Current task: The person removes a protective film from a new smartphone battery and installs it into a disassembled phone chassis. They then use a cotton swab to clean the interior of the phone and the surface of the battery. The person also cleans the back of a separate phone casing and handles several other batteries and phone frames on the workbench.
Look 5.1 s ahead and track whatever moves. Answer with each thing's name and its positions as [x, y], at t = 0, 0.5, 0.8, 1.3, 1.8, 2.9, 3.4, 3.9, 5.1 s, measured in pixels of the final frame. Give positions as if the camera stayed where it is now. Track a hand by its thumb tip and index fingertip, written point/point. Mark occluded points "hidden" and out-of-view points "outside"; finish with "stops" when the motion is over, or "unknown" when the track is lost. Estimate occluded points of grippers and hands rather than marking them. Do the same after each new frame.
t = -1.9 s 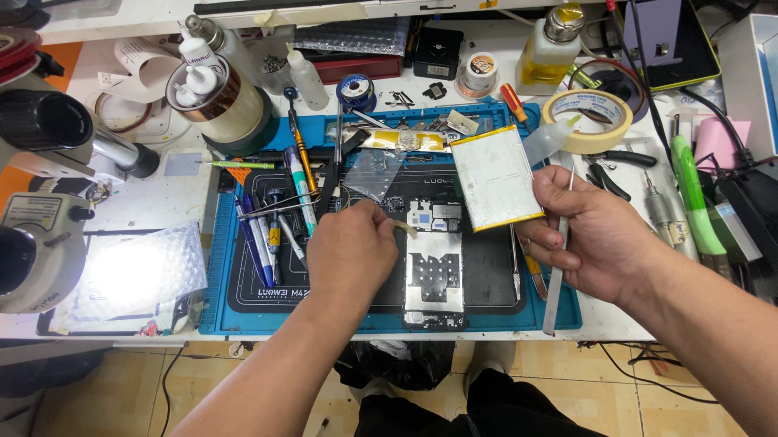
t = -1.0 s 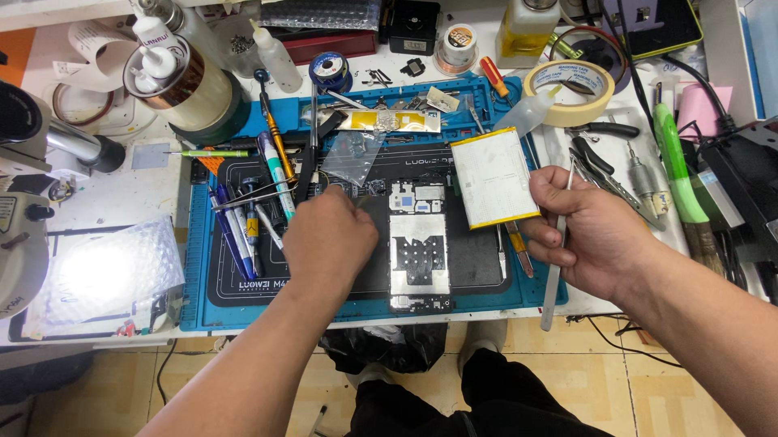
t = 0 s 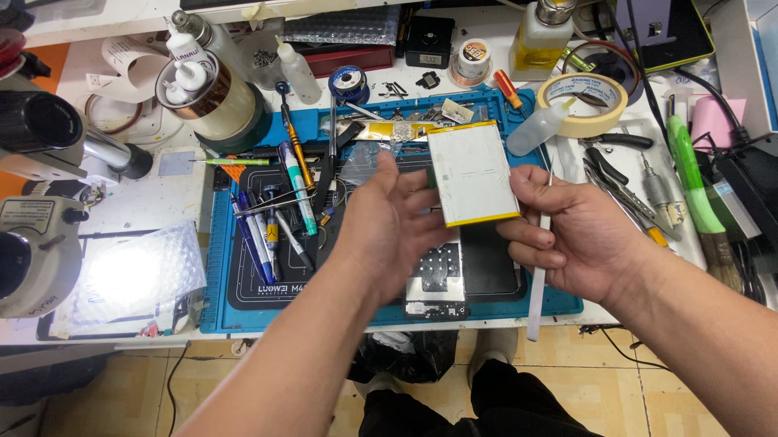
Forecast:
white phone battery with yellow edges: [472, 174] [423, 181] [424, 158] [482, 190] [534, 181] [409, 153] [390, 165] [395, 168] [396, 169]
black open phone chassis: [435, 265] [435, 265] [435, 265] [435, 265] [402, 236] [356, 188] [342, 182] [347, 185] [366, 179]
long metal tweezers: [542, 252] [534, 177] [518, 233] [504, 276] [544, 271] [500, 207] [485, 190] [487, 190] [482, 194]
left hand: [386, 160]/[439, 175] [378, 164]/[437, 154] [384, 138]/[435, 137] [436, 156]/[445, 154] [449, 271]/[364, 235] [298, 132]/[403, 132] [318, 138]/[392, 128] [325, 139]/[395, 131] [376, 140]/[403, 137]
right hand: [519, 173]/[523, 188] [494, 180]/[484, 191] [500, 150]/[470, 174] [488, 190]/[468, 197] [529, 187]/[497, 178] [444, 152]/[454, 139] [418, 161]/[430, 143] [420, 165]/[432, 145] [418, 166]/[438, 152]

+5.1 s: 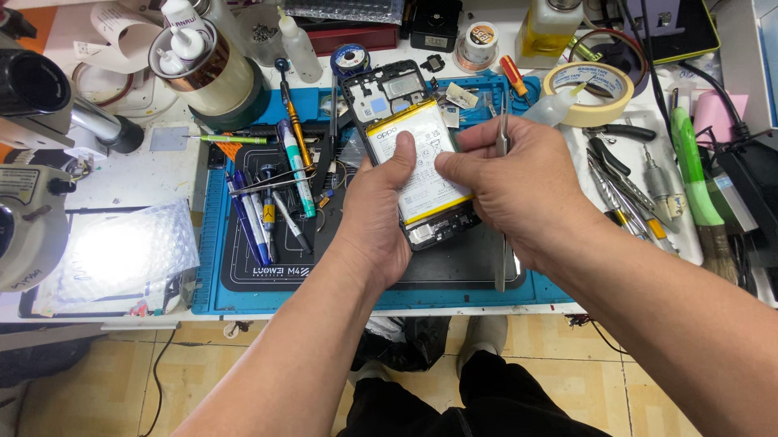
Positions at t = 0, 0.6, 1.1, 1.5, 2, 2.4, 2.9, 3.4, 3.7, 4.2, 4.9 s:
white phone battery with yellow edges: [417, 161] [416, 158] [412, 161] [411, 161] [413, 172] [431, 184] [428, 177] [421, 177] [424, 181] [435, 185] [437, 176]
black open phone chassis: [411, 155] [407, 148] [401, 150] [399, 149] [406, 160] [429, 174] [426, 164] [417, 162] [421, 167] [435, 169] [437, 164]
long metal tweezers: [502, 188] [508, 180] [472, 138] [464, 131] [507, 204] [513, 191] [500, 181] [495, 187] [510, 198] [517, 187] [517, 185]
left hand: [399, 131]/[424, 131] [403, 135]/[417, 128] [407, 139]/[415, 128] [403, 141]/[413, 130] [429, 162]/[422, 146] [434, 167]/[437, 156] [436, 166]/[442, 154] [432, 174]/[428, 154] [438, 176]/[436, 158] [449, 176]/[441, 159] [446, 174]/[443, 159]
right hand: [441, 158]/[459, 146] [442, 153]/[455, 149] [452, 148]/[466, 149] [445, 150]/[456, 145] [458, 137]/[468, 157] [445, 152]/[455, 157] [442, 136]/[452, 152] [437, 137]/[441, 154] [469, 113]/[468, 145] [461, 122]/[477, 146] [458, 168]/[466, 174]

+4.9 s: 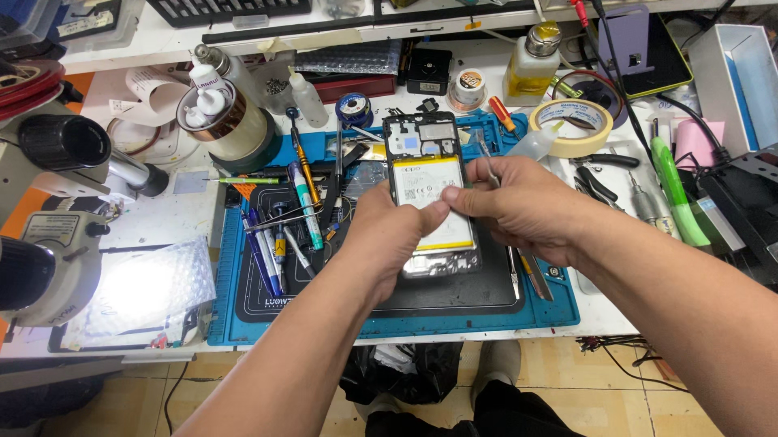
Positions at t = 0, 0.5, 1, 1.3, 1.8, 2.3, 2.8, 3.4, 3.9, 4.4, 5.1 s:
white phone battery with yellow edges: [434, 204] [437, 216] [451, 239] [447, 237] [437, 217] [428, 202] [424, 194] [431, 238] [434, 219] [427, 221] [423, 225]
black open phone chassis: [432, 194] [437, 206] [449, 226] [445, 224] [437, 209] [429, 194] [425, 187] [429, 233] [431, 212] [417, 210] [420, 220]
long metal tweezers: [508, 212] [500, 219] [498, 218] [492, 215] [489, 226] [488, 241] [495, 253] [508, 217] [515, 264] stops
wide green-handled brush: [676, 204] [676, 204] [676, 204] [676, 204] [676, 204] [676, 204] [676, 204] [676, 204] [658, 164] [688, 157] [687, 181]
left hand: [442, 202]/[440, 187] [448, 230]/[437, 214] [435, 200]/[438, 218] [430, 197]/[437, 212] [436, 203]/[436, 213] [427, 217]/[430, 216] [410, 215]/[410, 214] [440, 259]/[428, 245] [444, 243]/[428, 222] [429, 223]/[443, 206] [421, 228]/[446, 204]
right hand: [454, 196]/[462, 201] [451, 198]/[447, 202] [449, 202]/[446, 207] [449, 194]/[452, 205] [439, 191]/[441, 196] [435, 214]/[433, 208] [434, 221]/[435, 209] [518, 231]/[508, 187] [642, 188]/[673, 174] [663, 115]/[720, 109] [659, 154]/[703, 136]

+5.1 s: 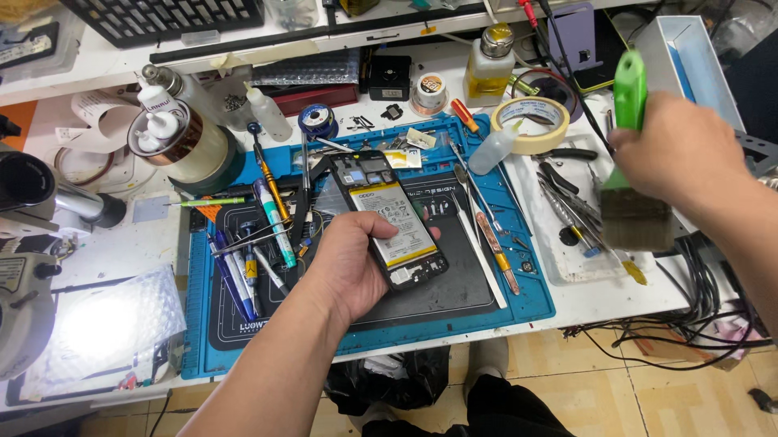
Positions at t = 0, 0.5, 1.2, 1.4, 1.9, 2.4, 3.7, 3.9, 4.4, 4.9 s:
white phone battery with yellow edges: [391, 223] [390, 222] [382, 217] [378, 221] [381, 218] [381, 218] hidden hidden [353, 168] [389, 199]
black open phone chassis: [388, 218] [386, 215] [381, 213] [375, 217] [381, 213] [381, 213] [380, 112] [385, 127] [351, 161] [401, 194]
white toothbrush with orange taped end: [486, 229] [486, 229] [513, 188] [520, 160] [442, 221] [455, 214] [461, 198] [464, 200] [485, 169] [500, 36]
wide green-handled brush: [632, 158] [612, 127] [621, 182] stops
left hand: [388, 227]/[414, 201] [382, 222]/[411, 197] [318, 174]/[401, 178] [322, 185]/[397, 185] [341, 185]/[407, 185] [344, 188]/[410, 190] [411, 159]/[350, 104] [405, 186]/[350, 118] [323, 105]/[384, 145] [386, 164]/[389, 194]
right hand: [613, 136]/[652, 116] [602, 175]/[611, 150] [534, 211]/[549, 196] [539, 183]/[544, 175] [460, 225]/[449, 216] [473, 223]/[464, 220] [461, 214]/[461, 231] [463, 217]/[460, 235] [472, 191]/[460, 199] [477, 50]/[481, 37]

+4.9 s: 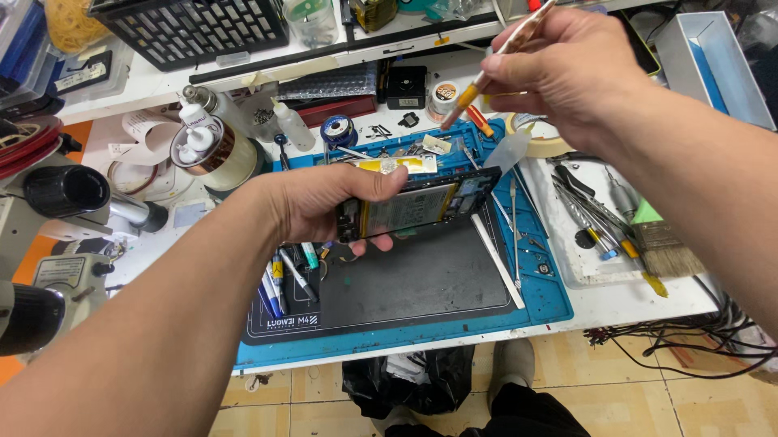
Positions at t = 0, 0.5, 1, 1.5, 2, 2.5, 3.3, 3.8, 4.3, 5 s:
white phone battery with yellow edges: [408, 210] [406, 208] [412, 220] [413, 220] [416, 200] [422, 219] [436, 203] [446, 198] [425, 188] [425, 193]
black open phone chassis: [419, 205] [417, 203] [424, 215] [424, 216] [416, 191] [420, 208] [433, 195] [442, 189] [422, 182] [422, 190]
white toothbrush with orange taped end: [501, 55] [479, 87] [477, 126] [473, 114] [483, 159] [445, 167] [463, 149] [470, 133] [459, 156] [450, 161]
left hand: [404, 176]/[409, 205] [403, 186]/[406, 197] [405, 199]/[412, 201] [404, 197]/[415, 199] [375, 175]/[432, 179] [401, 178]/[421, 194] [431, 200]/[426, 188] [452, 217]/[438, 185] [421, 195]/[415, 175] [437, 204]/[434, 186]
right hand: [494, 65]/[498, 52] [455, 112]/[455, 114] [448, 144]/[451, 144] [454, 124]/[452, 127] [458, 182]/[455, 177] [430, 208]/[422, 191] [438, 193]/[430, 177] [438, 162]/[451, 175] [434, 205]/[429, 188] [431, 216]/[439, 201]

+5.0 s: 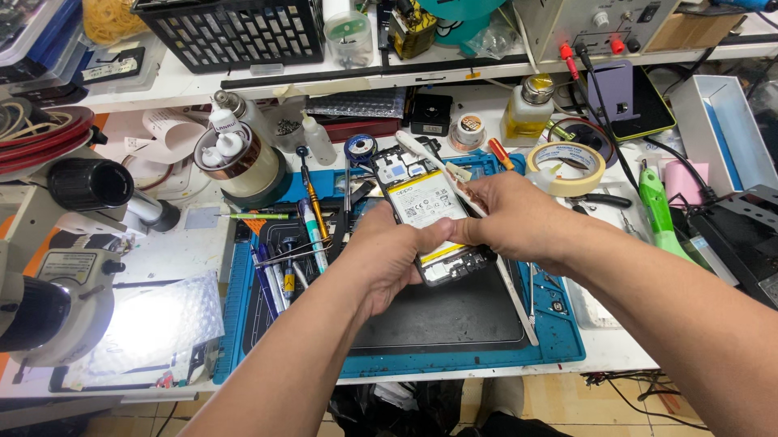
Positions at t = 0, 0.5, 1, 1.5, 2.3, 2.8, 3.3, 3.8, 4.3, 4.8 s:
white phone battery with yellow edges: [432, 214] [440, 217] [431, 227] [448, 235] [495, 252] [635, 278] [774, 281] outside outside outside
black open phone chassis: [429, 211] [437, 210] [428, 217] [444, 226] [485, 240] [632, 264] [769, 270] outside outside outside
white toothbrush with orange taped end: [457, 186] [466, 174] [465, 174] [483, 166] [539, 238] [720, 257] outside outside outside outside
left hand: [445, 224]/[440, 208] [446, 250]/[435, 210] [399, 191]/[415, 212] [422, 207]/[431, 210] [477, 233]/[471, 222] [647, 260]/[616, 242] [772, 252]/[768, 247] outside outside [766, 204]/[747, 184]
right hand: [438, 236]/[443, 223] [435, 195]/[446, 207] [442, 206]/[435, 210] [452, 202]/[449, 210] [473, 296]/[538, 267] [674, 287]/[681, 295] outside outside outside outside

